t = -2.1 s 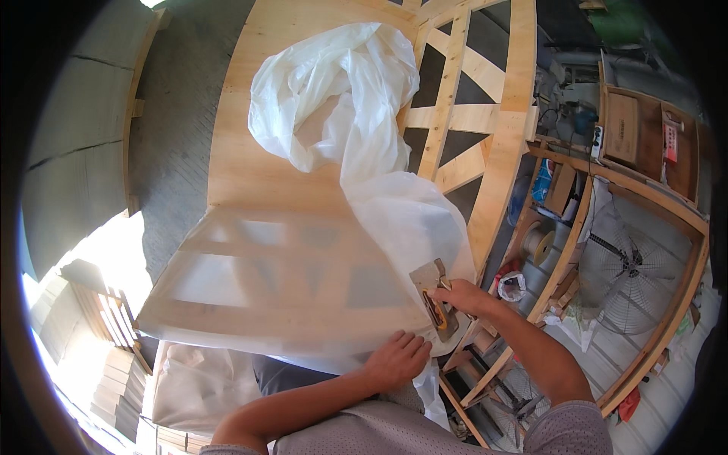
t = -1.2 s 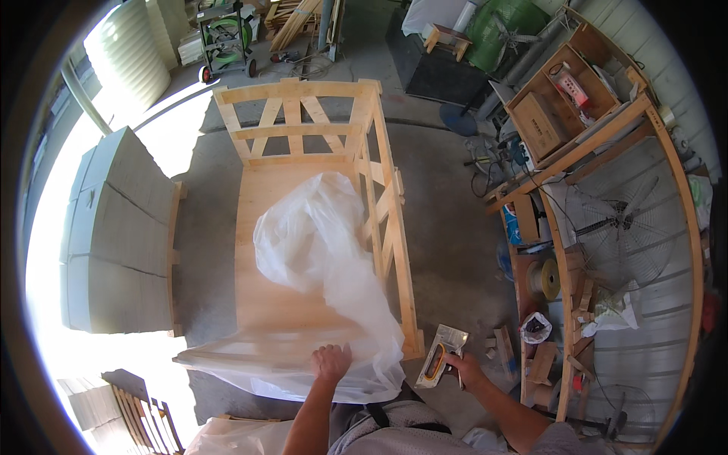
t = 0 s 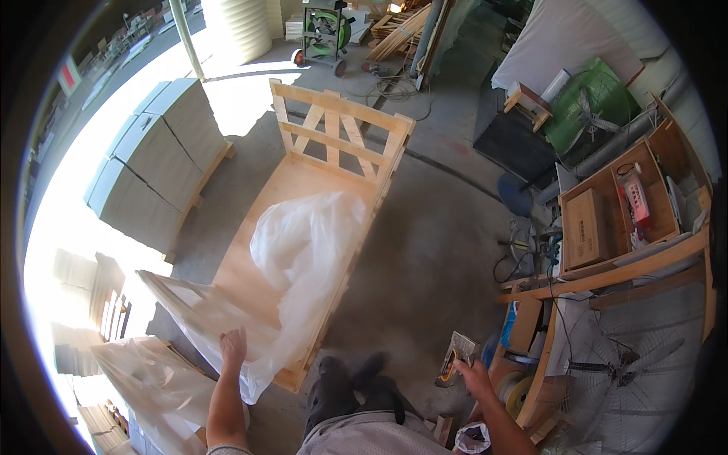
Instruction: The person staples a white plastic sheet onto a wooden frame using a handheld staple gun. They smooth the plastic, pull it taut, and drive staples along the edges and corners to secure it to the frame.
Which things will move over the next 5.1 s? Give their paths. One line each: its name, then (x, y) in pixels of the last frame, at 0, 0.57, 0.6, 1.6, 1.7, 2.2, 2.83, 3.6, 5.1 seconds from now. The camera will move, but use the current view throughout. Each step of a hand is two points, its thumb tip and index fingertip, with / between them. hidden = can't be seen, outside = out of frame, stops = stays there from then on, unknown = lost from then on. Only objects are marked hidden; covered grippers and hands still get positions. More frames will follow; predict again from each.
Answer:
metal staple gun with yellow grip: (455, 358) (407, 254) (404, 249) (375, 169) (377, 171) (395, 168) (401, 172) (402, 172) (383, 167)
white translucent plastic sheet: (284, 290) (286, 278) (285, 277) (294, 283) (294, 283) (321, 280) (287, 239) (284, 282) (289, 278)
left hand: (244, 333)/(244, 341) (250, 338)/(247, 344) (251, 339)/(247, 345) (307, 279)/(303, 287) (309, 273)/(303, 279) (316, 277)/(308, 278) (244, 217)/(237, 220) (279, 301)/(274, 303) (286, 291)/(287, 297)
right hand: (456, 363)/(451, 362) (414, 255)/(409, 260) (412, 249)/(407, 254) (379, 176)/(381, 172) (380, 176)/(382, 174) (388, 182)/(391, 182) (393, 184)/(395, 184) (396, 181)/(397, 180) (383, 166)/(384, 170)

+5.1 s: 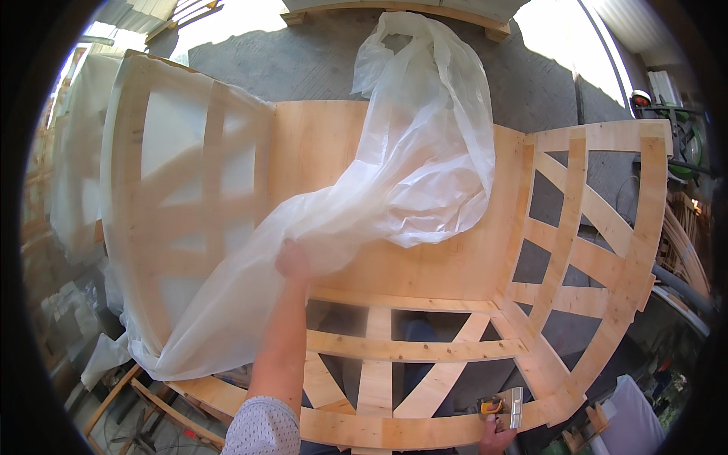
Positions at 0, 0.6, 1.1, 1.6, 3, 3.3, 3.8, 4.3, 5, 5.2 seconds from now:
metal staple gun with yellow grip: (502, 407) (527, 341) (483, 359) (519, 407) (466, 317) (486, 327) (487, 332) (476, 296) (459, 245) (446, 247)
white translucent plastic sheet: (324, 233) (322, 321) (320, 354) (336, 362) (374, 347) (369, 347) (383, 350) (389, 352) (380, 348) (383, 344)
left hand: (299, 245)/(293, 249) (469, 426)/(454, 430) outside/(457, 443) (328, 443)/(310, 434) outside (456, 347)/(454, 343) (472, 356)/(467, 343) (487, 371)/(489, 354) (484, 374)/(491, 364) (486, 372)/(492, 362)
right hand: (501, 414)/(500, 402) (510, 369)/(509, 355) (493, 369)/(495, 363) (532, 421)/(537, 414) (465, 317)/(467, 314) (487, 329)/(489, 326) (494, 337)/(497, 333) (518, 297)/(530, 288) (458, 250)/(463, 249) (474, 277)/(475, 276)

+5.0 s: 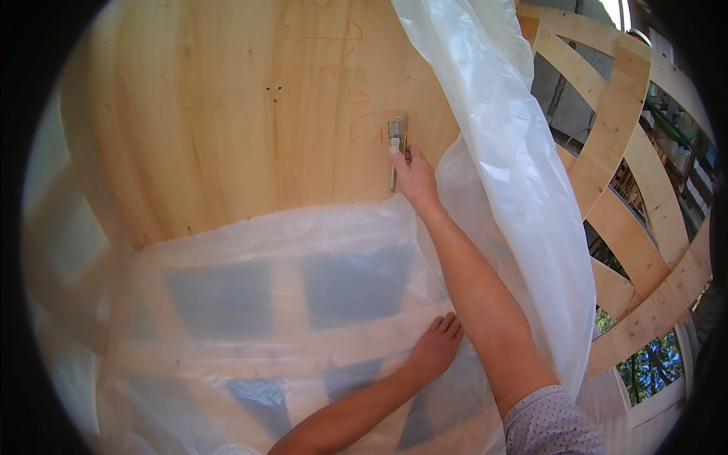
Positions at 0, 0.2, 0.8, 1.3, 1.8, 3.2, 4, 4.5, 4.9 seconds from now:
metal staple gun with yellow grip: (397, 143) (377, 146) stops
white translucent plastic sheet: (301, 330) (303, 326) (299, 329) (304, 328) (301, 334) (307, 329) (306, 327) (288, 342) (289, 342)
left hand: (450, 344)/(457, 328) (452, 342)/(459, 325) (452, 359)/(460, 344) (451, 358)/(461, 345) (451, 360)/(460, 348) (452, 365)/(456, 351) (451, 363)/(455, 352) (456, 360)/(461, 347) (457, 360)/(462, 347)
right hand: (399, 156)/(405, 152) (421, 191)/(422, 187) (421, 239)/(420, 231) (464, 200)/(466, 195) (447, 243)/(445, 234) (449, 198)/(443, 192) (413, 238)/(421, 236) (427, 230)/(441, 226) (413, 218)/(422, 209)

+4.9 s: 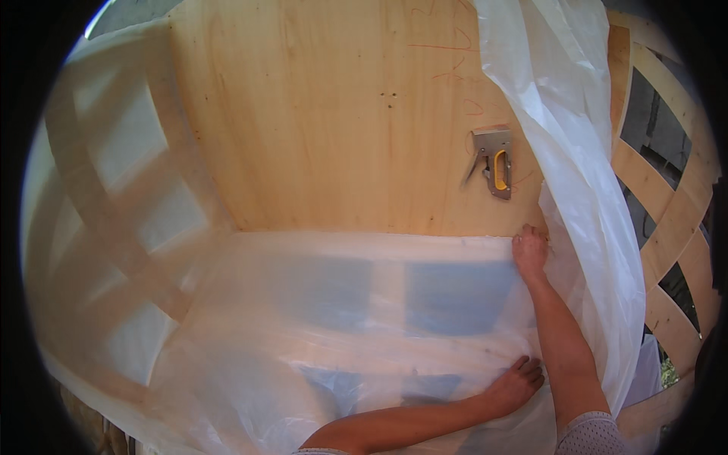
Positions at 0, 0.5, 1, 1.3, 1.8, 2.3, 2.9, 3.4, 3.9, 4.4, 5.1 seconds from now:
metal staple gun with yellow grip: (491, 160) (488, 151) (525, 198) (556, 263) (547, 256) (417, 252) (413, 257) (423, 244) (365, 269) (273, 254) (259, 241)
white translucent plastic sheet: (375, 341) (377, 336) (380, 339) (380, 343) (377, 340) (373, 345) (366, 344) (341, 344) (289, 365) (231, 341) (251, 329)
left hand: (530, 389)/(537, 377) (534, 393)/(542, 380) (527, 391)/(535, 380) (526, 391)/(535, 381) (530, 392)/(537, 382) (541, 393)/(545, 377) (541, 398)/(547, 380) (483, 388)/(481, 374) (202, 428)/(188, 413) (191, 424)/(192, 415) (184, 419)/(190, 416)
right hand: (518, 237)/(527, 228) (467, 171)/(501, 161) (526, 218)/(534, 216) (551, 248)/(554, 258) (537, 246)/(545, 256) (406, 250)/(419, 257) (398, 245)/(414, 261) (408, 233)/(422, 248) (351, 265)/(370, 270) (258, 249)/(281, 253) (245, 238)/(261, 237)

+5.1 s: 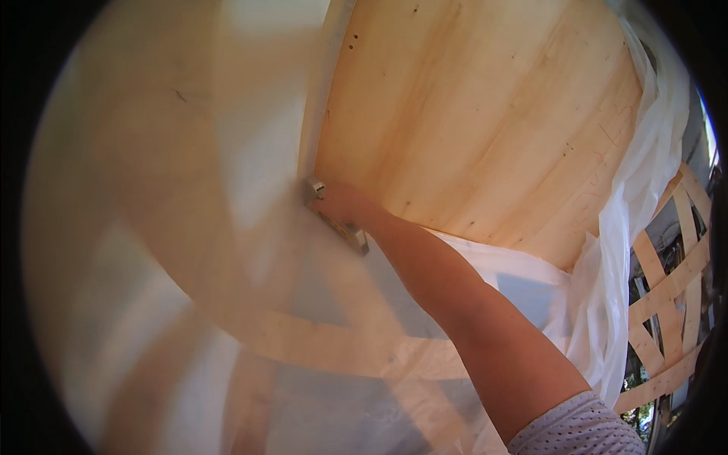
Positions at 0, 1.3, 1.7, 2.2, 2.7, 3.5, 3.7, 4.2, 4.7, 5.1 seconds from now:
metal staple gun with yellow grip: (333, 216) (331, 350) outside outside (553, 393) outside outside outside (529, 360) (519, 363)
white translucent plastic sheet: (370, 347) (385, 427) outside outside (451, 452) (496, 447) (486, 437) (487, 419) (470, 387) (449, 392)
left hand: outside outside outside outside outside outside outside outside outside/(463, 454) outside/(460, 452)
right hand: (316, 208)/(331, 210) (306, 364)/(343, 357) outside outside (550, 402)/(552, 388) outside outside/(548, 454) outside/(514, 449) (524, 362)/(526, 355) (510, 368)/(519, 355)

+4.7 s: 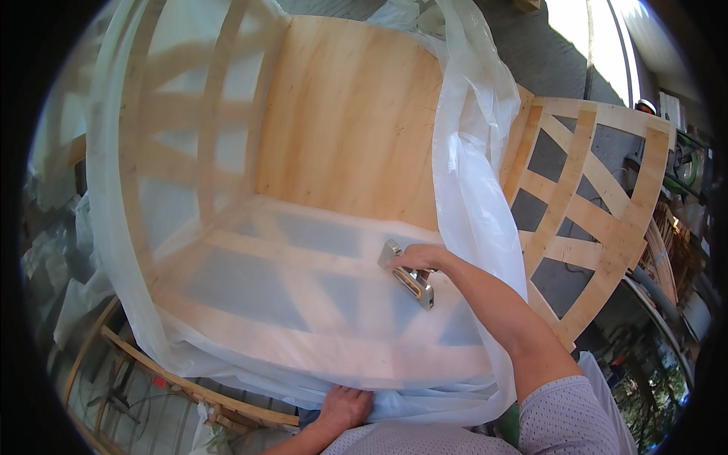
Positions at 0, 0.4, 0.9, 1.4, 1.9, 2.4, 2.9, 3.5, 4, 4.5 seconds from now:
metal staple gun with yellow grip: (406, 273) (395, 274) (454, 276) (540, 299) (505, 281) (530, 290) (515, 301) (548, 300) (565, 348) (549, 365)
white translucent plastic sheet: (347, 290) (327, 292) (344, 291) (377, 293) (376, 292) (366, 292) (369, 292) (384, 291) (387, 295) (388, 296)
left hand: (369, 399)/(370, 388) (369, 396)/(367, 386) (375, 411)/(368, 400) (532, 395)/(519, 368) (521, 390)/(520, 388) (518, 397)/(518, 391) (515, 398)/(518, 391) (531, 406)/(540, 369) (535, 412)/(549, 386) (528, 414)/(545, 393)
right hand: (392, 266)/(408, 275) (377, 269)/(399, 274) (441, 277)/(454, 279) (535, 306)/(543, 309) (498, 278)/(507, 281) (519, 283)/(525, 287) (507, 288)/(511, 297) (544, 291)/(549, 304) (562, 348)/(571, 353) (544, 359)/(553, 368)

